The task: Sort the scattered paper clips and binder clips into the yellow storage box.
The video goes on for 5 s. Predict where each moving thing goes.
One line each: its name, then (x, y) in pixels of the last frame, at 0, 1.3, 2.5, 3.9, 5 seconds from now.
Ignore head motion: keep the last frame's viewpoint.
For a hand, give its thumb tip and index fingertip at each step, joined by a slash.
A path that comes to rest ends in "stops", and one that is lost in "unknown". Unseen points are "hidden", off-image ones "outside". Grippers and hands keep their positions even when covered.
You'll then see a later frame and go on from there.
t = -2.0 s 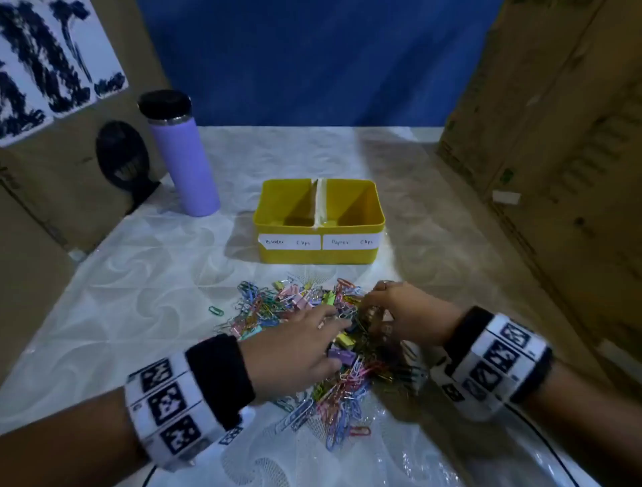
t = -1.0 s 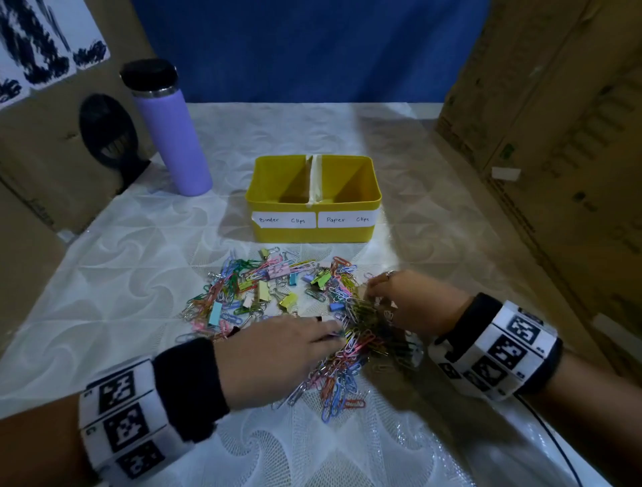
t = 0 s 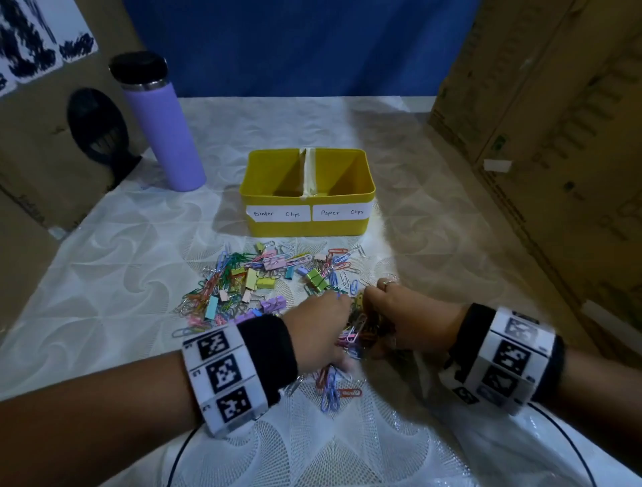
bunch of colored paper clips: (363, 326) (373, 222) hidden hidden hidden
left hand: (353, 368)/(342, 320) (303, 257)/(338, 257) (292, 291)/(343, 279) (339, 189)/(322, 190) (253, 326)/(301, 294)
right hand: (373, 355)/(369, 309) (369, 223)/(355, 227) (384, 286)/(342, 257) (374, 271)/(390, 275) (344, 262)/(311, 251)

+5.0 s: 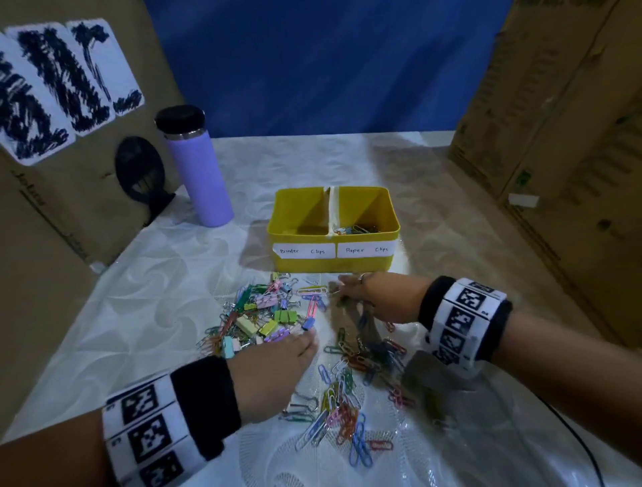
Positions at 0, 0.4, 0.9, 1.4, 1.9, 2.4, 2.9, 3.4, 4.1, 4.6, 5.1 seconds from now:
bunch of pale paper clips: hidden hidden hidden hidden (353, 368) (365, 197) hidden hidden hidden hidden hidden
bunch of colored paper clips: hidden hidden hidden hidden (380, 372) (391, 250) (350, 227) hidden hidden hidden hidden
bunch of colored paper clips: hidden hidden hidden hidden hidden hidden hidden hidden (347, 381) (337, 280) (341, 210)
left hand: (279, 367)/(327, 334) (268, 375)/(305, 330) (348, 415)/(370, 348) (366, 354)/(373, 338) (354, 381)/(347, 359) (368, 190)/(353, 201) (335, 257)/(340, 260) (359, 399)/(359, 350) (353, 394)/(349, 360) (350, 288)/(350, 277) (358, 182)/(350, 198)
right hand: (369, 300)/(335, 288) (410, 344)/(366, 323) (434, 357)/(424, 352) (410, 353)/(386, 322) (393, 384)/(387, 369) (383, 250)/(382, 259) (373, 233)/(350, 228) (410, 339)/(375, 326) (391, 412)/(367, 368) (401, 352)/(388, 350) (368, 210)/(370, 210)

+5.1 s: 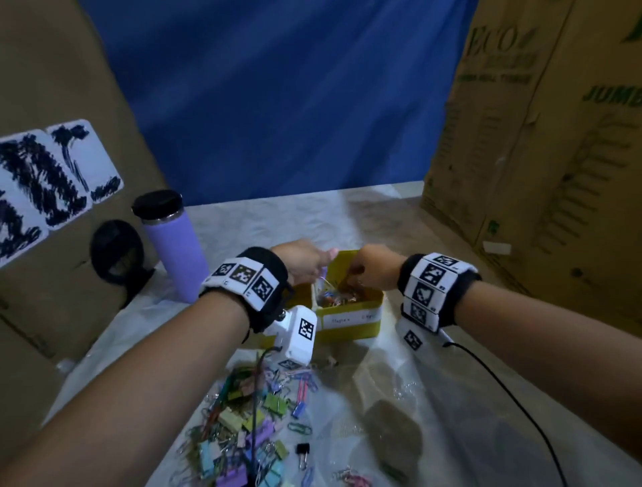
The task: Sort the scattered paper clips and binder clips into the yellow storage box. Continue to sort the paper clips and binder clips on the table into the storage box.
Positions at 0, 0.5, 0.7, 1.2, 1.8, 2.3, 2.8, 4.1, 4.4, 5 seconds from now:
large pale yellow binder clip: outside outside outside outside outside outside (248, 431) (234, 430) stops
bunch of colored paper clips: hidden hidden hidden hidden hidden hidden hidden outside outside (339, 250)
bunch of colored paper clips: hidden hidden hidden hidden hidden hidden hidden outside (377, 480) (367, 261)
left hand: (337, 252)/(331, 266) (280, 415)/(312, 407) (258, 437)/(301, 398) (235, 446)/(253, 408) (243, 427)/(246, 410) outside/(264, 466) (245, 483)/(292, 431) outside/(331, 486) outside (344, 257)/(341, 261)
right hand: (350, 278)/(352, 277) (337, 374)/(328, 370) (359, 377)/(353, 372) (317, 433)/(291, 445) (336, 393)/(323, 376) (303, 387)/(303, 385) (313, 392)/(297, 385) outside/(349, 477) (395, 475)/(373, 463) (357, 267)/(357, 264)

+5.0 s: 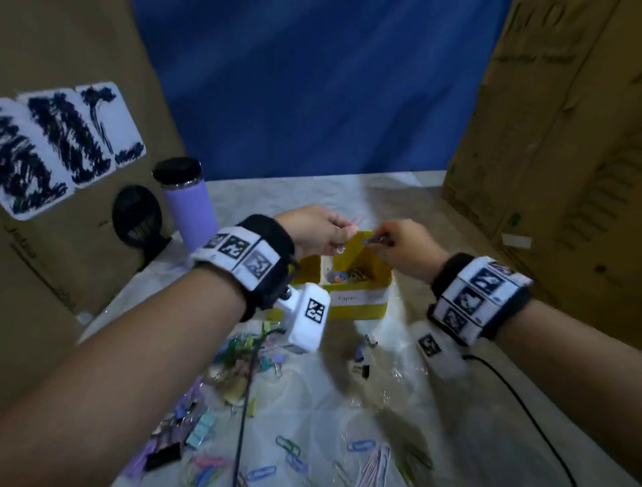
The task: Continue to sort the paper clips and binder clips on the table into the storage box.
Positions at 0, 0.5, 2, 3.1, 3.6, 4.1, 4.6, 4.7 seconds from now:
bunch of colored paper clips: hidden hidden (295, 466) hidden (278, 441) (231, 453) hidden hidden
left hand: (356, 233)/(353, 235) (306, 394)/(302, 388) outside/(307, 441) (306, 472)/(319, 470) (288, 453)/(287, 449) (234, 444)/(246, 440) outside outside
right hand: (368, 245)/(369, 243) (396, 369)/(385, 359) (375, 457)/(359, 459) (445, 483)/(428, 470) outside outside outside outside

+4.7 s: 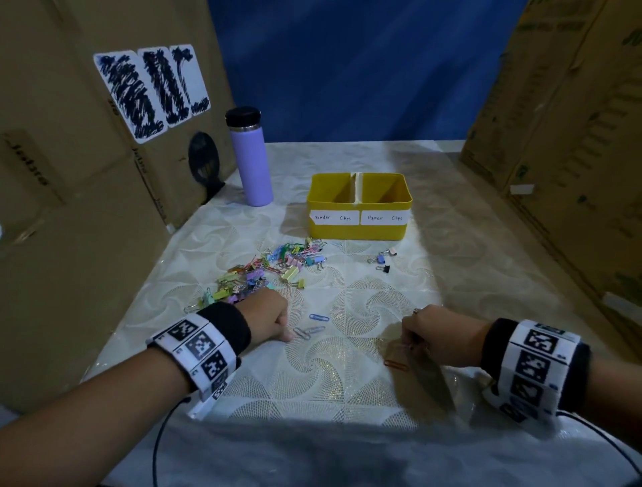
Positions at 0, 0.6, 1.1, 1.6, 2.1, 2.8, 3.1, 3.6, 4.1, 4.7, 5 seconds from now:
blue paper clip: (319, 317) (319, 317) (319, 317) (344, 317) (368, 316) stops
teal binder clip: hidden hidden hidden hidden hidden (265, 299) (265, 299) (265, 299) (265, 299) (253, 274) (201, 268)
left hand: (293, 337)/(281, 327) (271, 324)/(273, 317) (298, 326)/(304, 317) (295, 340)/(284, 340) (310, 303)/(311, 305) (375, 150)/(374, 153) (300, 256)/(298, 254) (281, 265)/(288, 265) (279, 278)/(275, 266) (253, 283)/(252, 268) (207, 283)/(202, 267)
right hand: (420, 340)/(406, 341) (395, 364)/(387, 370) (345, 318)/(336, 310) (312, 319)/(312, 315) (373, 289)/(369, 297) (395, 171)/(390, 170) (330, 253)/(319, 256) (347, 262)/(355, 258) (318, 263)/(311, 274) (302, 278)/(296, 287) (323, 268)/(326, 267)

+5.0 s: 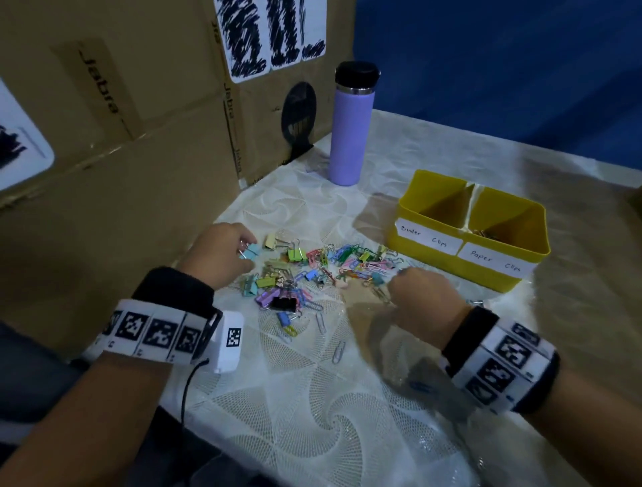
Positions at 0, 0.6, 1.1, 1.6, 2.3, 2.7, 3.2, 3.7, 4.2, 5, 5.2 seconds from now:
large black binder clip: (284, 303) (284, 303) (284, 303) (287, 298) (220, 259) (217, 259) (213, 259) (209, 259) (209, 259) hidden hidden
small blue binder clip: (284, 318) (284, 318) (284, 318) (284, 318) (284, 318) (284, 318) (284, 318) (284, 318) (284, 318) (261, 282) (255, 273)
teal binder clip: (250, 250) hidden hidden (180, 248) (180, 248) (180, 248) (180, 248) (180, 248) (180, 248) hidden hidden
left hand: (253, 264)/(255, 243) (295, 305)/(272, 268) (246, 292)/(253, 277) (297, 316)/(297, 291) (220, 265)/(231, 255) (265, 276)/(261, 265) (238, 278)/(254, 278) (273, 331)/(284, 290) (284, 297)/(292, 280) (268, 290)/(261, 284) (263, 292)/(264, 268)
right hand: (388, 297)/(392, 296) (310, 268)/(302, 263) (388, 306)/(381, 316) (362, 324)/(356, 320) (281, 273)/(279, 276) (311, 242)/(303, 239) (304, 305)/(279, 303) (323, 293)/(290, 276) (364, 331)/(345, 316) (326, 348)/(299, 310) (324, 323)/(307, 301)

